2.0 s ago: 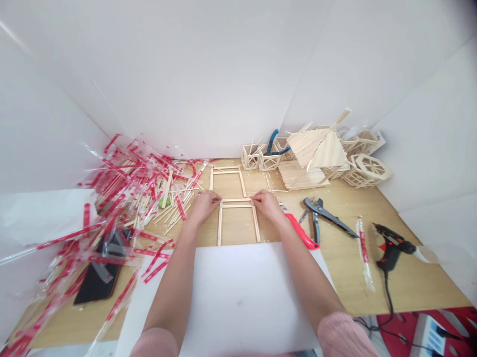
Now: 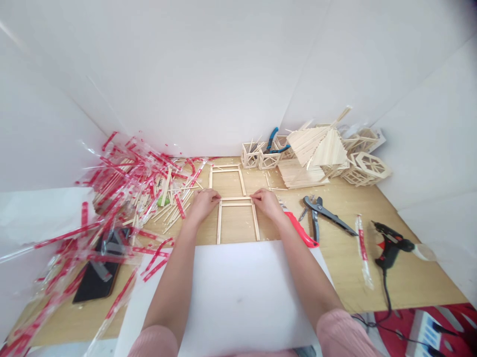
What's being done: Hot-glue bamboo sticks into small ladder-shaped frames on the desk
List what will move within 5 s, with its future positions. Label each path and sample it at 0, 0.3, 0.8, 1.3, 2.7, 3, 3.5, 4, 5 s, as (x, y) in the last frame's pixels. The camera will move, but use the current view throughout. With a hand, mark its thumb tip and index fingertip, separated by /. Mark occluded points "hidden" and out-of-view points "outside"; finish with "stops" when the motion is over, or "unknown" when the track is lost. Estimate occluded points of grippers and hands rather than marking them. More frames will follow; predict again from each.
pair of bamboo sticks: (236, 198) (235, 197) (236, 198) (228, 198) (251, 176) (258, 168) (274, 177) (303, 205) (292, 204)
gray and black cutting shears: (319, 211) (319, 211) (319, 211) (319, 211) (319, 211) (319, 211) (331, 220) (295, 232) (286, 231)
left hand: (220, 200)/(220, 200) (219, 199)/(220, 199) (219, 199)/(221, 200) (219, 200)/(220, 201) (232, 190)/(234, 189) (242, 192)/(247, 194) (259, 201)/(259, 204) (280, 220)/(275, 221) (276, 220)/(270, 222)
right hand: (254, 199)/(249, 198) (253, 198)/(249, 198) (254, 198)/(249, 198) (234, 199)/(232, 199) (298, 195)/(303, 177) (314, 233)/(337, 215) (329, 240)/(328, 219) (308, 258)/(302, 227) (289, 244)/(287, 236)

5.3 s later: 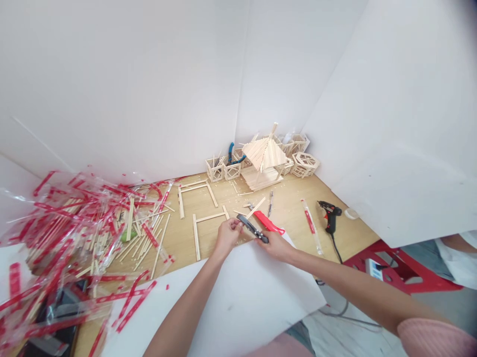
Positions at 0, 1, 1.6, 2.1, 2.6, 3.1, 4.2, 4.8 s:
pair of bamboo sticks: (254, 209) (244, 203) (242, 203) (231, 207) (216, 212) (223, 215) (228, 220) (222, 225)
gray and black cutting shears: (253, 228) (283, 203) stops
left hand: (243, 224)/(243, 227) (165, 224)/(164, 228) (200, 209)/(200, 202) (226, 208)/(225, 202) (213, 202)/(215, 200) (223, 207)/(225, 204) (234, 228)/(238, 225) (226, 233)/(229, 230)
right hand: (257, 240)/(261, 245) (283, 211)/(290, 205) (253, 199)/(248, 200) (234, 213)/(234, 215) (236, 236)/(229, 237) (236, 240)/(232, 234) (230, 219)/(228, 216) (221, 227)/(220, 226)

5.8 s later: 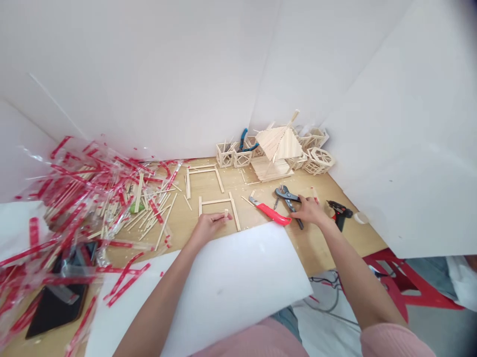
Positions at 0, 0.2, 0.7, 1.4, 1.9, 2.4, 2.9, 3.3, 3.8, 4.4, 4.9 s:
pair of bamboo sticks: (226, 214) (226, 214) (221, 216) hidden hidden hidden (224, 212) (223, 218) (220, 214) (216, 207) (216, 200)
gray and black cutting shears: (289, 199) (288, 193) (240, 216) (240, 216) (242, 220) (242, 217) (265, 198) (294, 201) stops
left hand: (228, 219)/(231, 218) (227, 219)/(231, 218) (225, 221)/(232, 218) (226, 221)/(232, 219) (226, 222)/(233, 223) (226, 221)/(232, 222) (226, 217)/(229, 216) (227, 216)/(229, 214) (222, 213)/(223, 211) (211, 207)/(211, 204) (206, 199)/(203, 198)
right hand: (291, 212)/(299, 196) (294, 206)/(297, 195) (256, 225)/(251, 207) (256, 227)/(253, 211) (254, 232)/(253, 217) (255, 227)/(254, 213) (265, 212)/(272, 207) (291, 208)/(304, 203) (247, 216)/(243, 213) (227, 215)/(226, 213) (227, 202)/(224, 199)

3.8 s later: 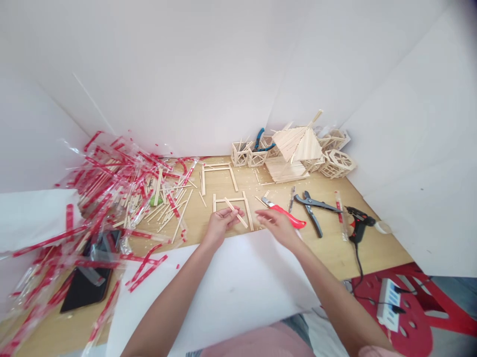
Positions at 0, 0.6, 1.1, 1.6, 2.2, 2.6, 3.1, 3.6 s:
pair of bamboo sticks: (236, 212) (231, 205) (231, 198) stops
left hand: (238, 212)/(238, 209) (227, 204)/(227, 201) (223, 196)/(219, 195) (219, 194)/(218, 192) (220, 194)/(223, 192) (220, 195)/(223, 193) stops
right hand: (263, 216)/(259, 213) (242, 213)/(241, 211) (243, 200)/(240, 198) (240, 193)/(237, 193) (244, 192)/(240, 189) (245, 193)/(241, 194) stops

